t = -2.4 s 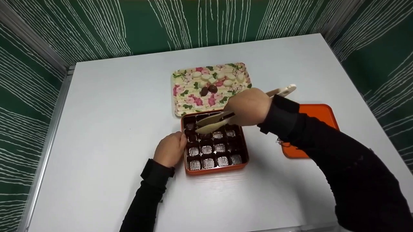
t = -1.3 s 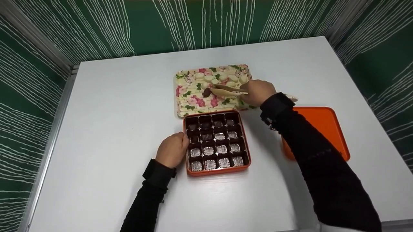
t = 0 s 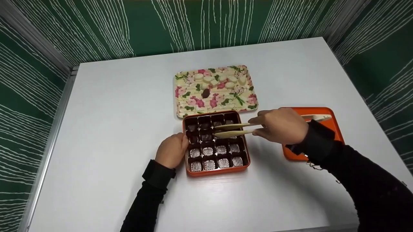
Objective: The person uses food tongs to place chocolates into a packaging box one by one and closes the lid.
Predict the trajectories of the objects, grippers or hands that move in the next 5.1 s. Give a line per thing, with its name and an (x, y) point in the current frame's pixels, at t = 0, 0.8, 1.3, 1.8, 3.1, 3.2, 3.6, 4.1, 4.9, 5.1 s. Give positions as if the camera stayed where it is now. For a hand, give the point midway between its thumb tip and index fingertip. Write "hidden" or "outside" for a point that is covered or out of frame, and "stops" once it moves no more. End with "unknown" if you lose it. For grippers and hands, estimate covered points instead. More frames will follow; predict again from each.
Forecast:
cream food tongs: (266, 126) (261, 121) (256, 102) (241, 98) (245, 96) (245, 96) (244, 96) (259, 99) (278, 117) (276, 115)
oblong dark chocolate: (206, 93) (206, 93) (206, 93) (206, 93) (210, 92) (210, 92) (210, 91) (218, 96) (231, 132) (231, 132)
right hand: (259, 129) (256, 126) (252, 101) (244, 101) (247, 98) (247, 98) (244, 97) (258, 99) (272, 124) (269, 123)

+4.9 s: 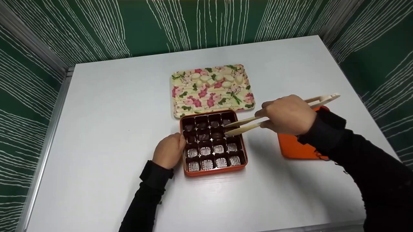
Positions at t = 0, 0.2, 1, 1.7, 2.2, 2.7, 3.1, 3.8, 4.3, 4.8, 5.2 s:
cream food tongs: (274, 115) (272, 113) (262, 110) (272, 96) (273, 86) (264, 87) (259, 88) (258, 94) (240, 124) (232, 131) (229, 129)
oval white chocolate: (226, 84) (226, 84) (226, 84) (226, 84) (226, 84) (226, 84) (225, 85) (217, 92) (194, 134) (190, 149) (191, 149)
right hand: (268, 123) (266, 122) (266, 115) (266, 103) (272, 86) (262, 86) (259, 87) (256, 94) (236, 126) (229, 136) (226, 136)

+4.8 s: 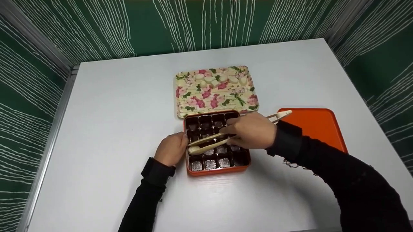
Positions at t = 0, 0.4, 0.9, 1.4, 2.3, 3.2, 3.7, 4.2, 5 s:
cream food tongs: (236, 132) (233, 131) (232, 130) (258, 87) (245, 93) (257, 104) (255, 135) (250, 134) (250, 133)
square white chocolate: (215, 82) (215, 82) (215, 82) (214, 83) (213, 83) (212, 103) (208, 145) (206, 148) hidden
right hand: (232, 137) (229, 138) (231, 137) (253, 89) (245, 91) (253, 104) (250, 139) (245, 140) (244, 136)

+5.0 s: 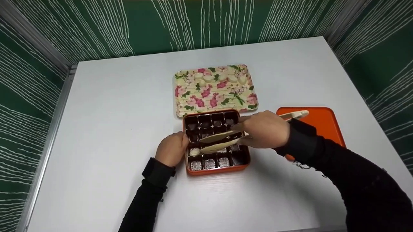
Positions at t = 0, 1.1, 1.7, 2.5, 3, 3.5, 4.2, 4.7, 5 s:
cream food tongs: (249, 132) (262, 86) (263, 90) (271, 130) (270, 136) (268, 135) (265, 134) (253, 126) (246, 101)
rounded white chocolate: (232, 78) (232, 78) (229, 84) (220, 136) (221, 146) stops
right hand: (243, 136) (262, 84) (262, 89) (265, 133) (262, 141) (260, 140) (258, 139) (247, 127) (242, 99)

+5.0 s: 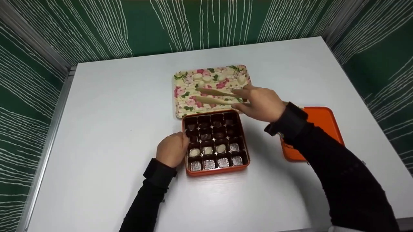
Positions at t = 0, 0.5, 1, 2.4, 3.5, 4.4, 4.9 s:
cream food tongs: (245, 101) (230, 90) (229, 91) (281, 123) (282, 130) (280, 126) (280, 127)
round white chocolate: (201, 83) (201, 83) (200, 84) (227, 124) (234, 145) stops
right hand: (241, 99) (230, 87) (230, 88) (273, 124) (273, 138) stops

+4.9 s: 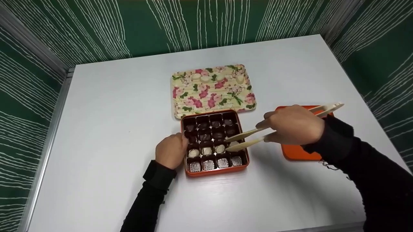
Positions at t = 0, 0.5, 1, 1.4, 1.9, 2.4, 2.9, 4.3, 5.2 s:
cream food tongs: (279, 126) (263, 103) (272, 92) (264, 89) (260, 92) (262, 96) (255, 113) (235, 148) (234, 144)
oval white chocolate: (240, 79) (240, 79) (240, 79) (235, 77) (227, 84) (224, 90) (206, 114) (194, 164) (193, 164)
right hand: (270, 137) (258, 102) (271, 91) (265, 88) (260, 90) (259, 93) (250, 112) (233, 149) (229, 150)

